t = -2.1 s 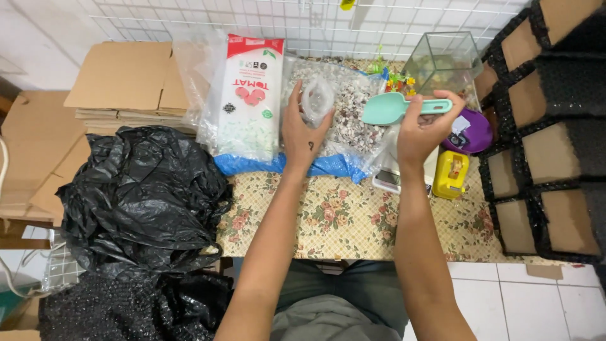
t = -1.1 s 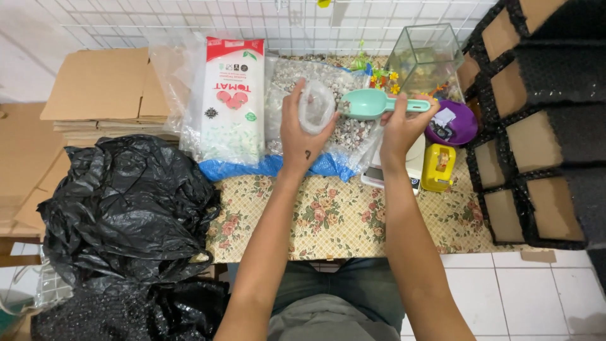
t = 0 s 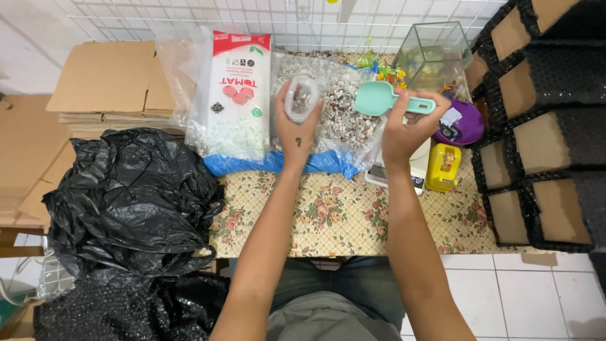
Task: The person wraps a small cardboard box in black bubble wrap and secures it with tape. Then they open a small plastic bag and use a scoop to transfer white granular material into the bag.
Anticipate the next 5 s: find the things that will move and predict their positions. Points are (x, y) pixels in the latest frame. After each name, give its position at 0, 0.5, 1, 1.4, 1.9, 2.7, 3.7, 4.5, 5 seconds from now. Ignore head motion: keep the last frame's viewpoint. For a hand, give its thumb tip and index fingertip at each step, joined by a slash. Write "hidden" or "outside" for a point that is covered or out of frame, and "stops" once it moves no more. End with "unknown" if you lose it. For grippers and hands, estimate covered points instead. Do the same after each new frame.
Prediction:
mint green plastic scoop: (386, 100) (365, 102) (380, 105) (393, 95) (331, 106) (387, 102) (395, 104) (344, 113) (390, 110)
small clear plastic bag: (301, 99) (306, 99) (310, 101) (318, 104) (311, 108) (309, 104) (313, 104) (320, 111) (306, 105)
left hand: (323, 102)/(291, 81) (330, 101)/(296, 80) (337, 103)/(303, 82) (342, 110)/(315, 87) (339, 111)/(310, 85) (331, 104)/(304, 85) (339, 107)/(311, 84) (343, 123)/(321, 86) (325, 104)/(301, 84)
right hand: (407, 91)/(424, 94) (380, 95)/(393, 96) (401, 99)/(416, 97) (428, 91)/(440, 96) (333, 127)/(337, 110) (400, 95)/(405, 97) (426, 101)/(441, 103) (351, 118)/(362, 110) (411, 96)/(421, 93)

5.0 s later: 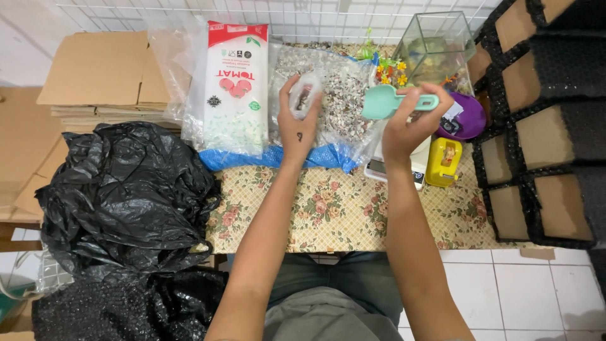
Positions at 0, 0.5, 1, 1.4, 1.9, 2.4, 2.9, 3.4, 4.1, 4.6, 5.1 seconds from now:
mint green plastic scoop: (391, 102) (379, 101) (371, 107) (367, 106) (383, 110) (361, 100) (343, 81) (384, 98) (389, 113) (385, 114) (365, 103)
small clear plastic bag: (304, 97) (307, 97) (309, 95) (312, 96) (319, 97) (321, 99) (316, 96) (315, 98) (325, 96) (320, 86) (321, 104)
left hand: (324, 95)/(299, 75) (327, 94)/(301, 72) (329, 95)/(301, 70) (330, 102)/(296, 71) (333, 110)/(319, 80) (340, 109)/(320, 77) (337, 105)/(314, 75) (330, 104)/(328, 92) (344, 107)/(343, 104) (330, 83)/(333, 75) (325, 100)/(334, 97)
right hand: (413, 88)/(423, 85) (392, 83)/(403, 88) (380, 109)/(386, 103) (366, 107)/(381, 104) (381, 118)/(397, 109) (365, 108)/(371, 93) (345, 82)/(346, 72) (385, 104)/(396, 96) (394, 121)/(403, 107) (394, 117)/(399, 108) (375, 103)/(377, 116)

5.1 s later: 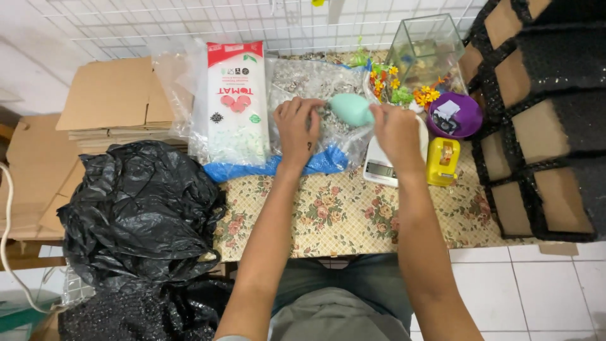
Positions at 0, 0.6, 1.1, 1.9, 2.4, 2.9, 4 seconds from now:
mint green plastic scoop: (355, 110) (363, 118) (374, 120) (344, 104) (363, 96) (361, 107) (325, 119)
small clear plastic bag: (312, 114) (294, 113) (301, 115) (312, 112) (311, 108) (295, 106) (293, 108)
left hand: (315, 110)/(323, 106) (287, 107)/(292, 101) (298, 112)/(303, 102) (327, 123)/(300, 81) (317, 124)/(320, 108) (289, 106)/(290, 96) (295, 113)/(290, 93)
right hand: (364, 110)/(368, 122) (368, 123)/(376, 116) (377, 130)/(385, 119) (353, 111)/(356, 95) (368, 105)/(379, 95) (367, 108)/(377, 102) (332, 119)/(330, 119)

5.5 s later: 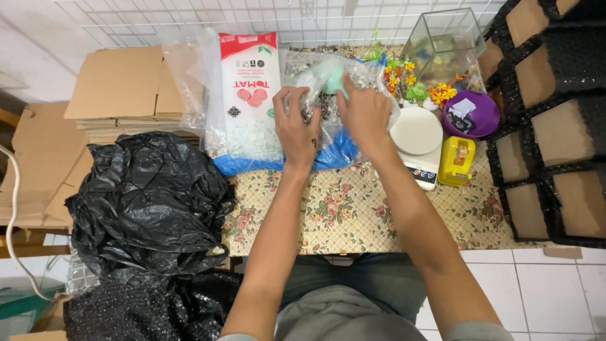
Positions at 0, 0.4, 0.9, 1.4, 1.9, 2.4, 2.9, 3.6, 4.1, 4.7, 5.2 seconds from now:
mint green plastic scoop: (334, 81) (360, 104) (385, 95) (365, 102) (380, 106) (366, 104) (375, 100) (357, 91) (382, 81) (360, 100) (367, 99)
small clear plastic bag: (306, 104) (309, 102) (313, 105) (310, 100) (317, 104) (321, 100) (327, 96) (326, 99) (328, 93) (320, 96) (326, 102)
left hand: (310, 106)/(308, 90) (311, 112)/(308, 93) (311, 97)/(321, 93) (310, 98)/(317, 102) (314, 107)/(325, 101) (334, 99)/(318, 85) (337, 115)/(330, 101) (326, 107)/(325, 78) (330, 111)/(332, 95) (317, 101)/(318, 96) (317, 110)/(330, 102)
right hand: (335, 94)/(340, 79) (373, 117)/(371, 103) (400, 88)/(414, 98) (382, 97)/(391, 102) (398, 99)/(405, 109) (377, 102)/(382, 105) (387, 99)/(390, 106) (358, 86)/(375, 85) (394, 76)/(398, 80) (373, 97)/(373, 101) (384, 91)/(377, 97)

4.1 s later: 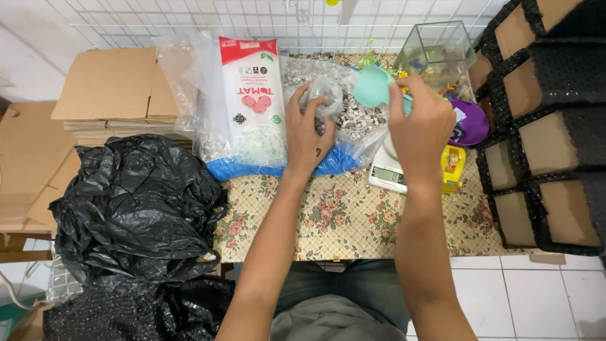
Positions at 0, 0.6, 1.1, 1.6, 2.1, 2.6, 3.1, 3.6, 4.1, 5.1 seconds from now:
mint green plastic scoop: (379, 89) (355, 108) (363, 106) (376, 102) (375, 93) (347, 100) (379, 110) (376, 105) (362, 110) (386, 101)
small clear plastic bag: (324, 99) (316, 102) (322, 109) (324, 105) (318, 101) (312, 103) (310, 106) (318, 102) (322, 110) (324, 108)
left hand: (326, 117)/(328, 102) (313, 108)/(314, 102) (313, 116)/(326, 108) (317, 119)/(319, 83) (313, 107)/(309, 84) (310, 104)/(299, 87) (302, 103)/(298, 90) (331, 121)/(293, 81) (331, 111)/(326, 112) (337, 117)/(316, 85)
right hand: (390, 85)/(394, 89) (369, 104)/(368, 109) (380, 99)/(372, 104) (410, 95)/(393, 99) (414, 84)/(393, 89) (355, 103)/(349, 96) (401, 96)/(389, 106) (392, 92)/(384, 103) (378, 101)/(367, 107) (437, 100)/(408, 99)

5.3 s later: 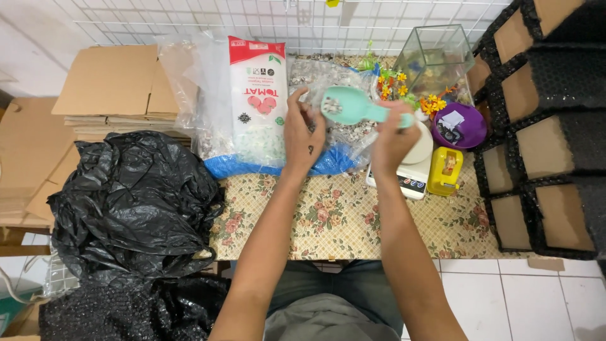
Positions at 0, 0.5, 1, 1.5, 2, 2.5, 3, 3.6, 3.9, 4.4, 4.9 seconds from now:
mint green plastic scoop: (360, 108) (330, 106) (370, 112) (363, 106) (363, 109) (371, 110) (387, 101) (335, 93) (375, 104) (361, 107) (369, 108)
left hand: (318, 113)/(308, 91) (297, 104)/(304, 103) (334, 123)/(321, 89) (324, 116)/(318, 101) (317, 111)/(315, 103) (309, 101)/(319, 90) (321, 127)/(318, 95) (325, 114)/(301, 85) (322, 113)/(321, 100) (309, 123)/(312, 88) (319, 114)/(312, 104)
right hand: (398, 103)/(380, 110) (332, 144)/(336, 121) (394, 98)/(383, 110) (377, 98)/(370, 103) (381, 99)/(368, 109) (407, 104)/(385, 112) (429, 97)/(398, 99) (334, 104)/(335, 97) (396, 84)/(383, 103) (372, 88)/(366, 106) (404, 90)/(382, 110)

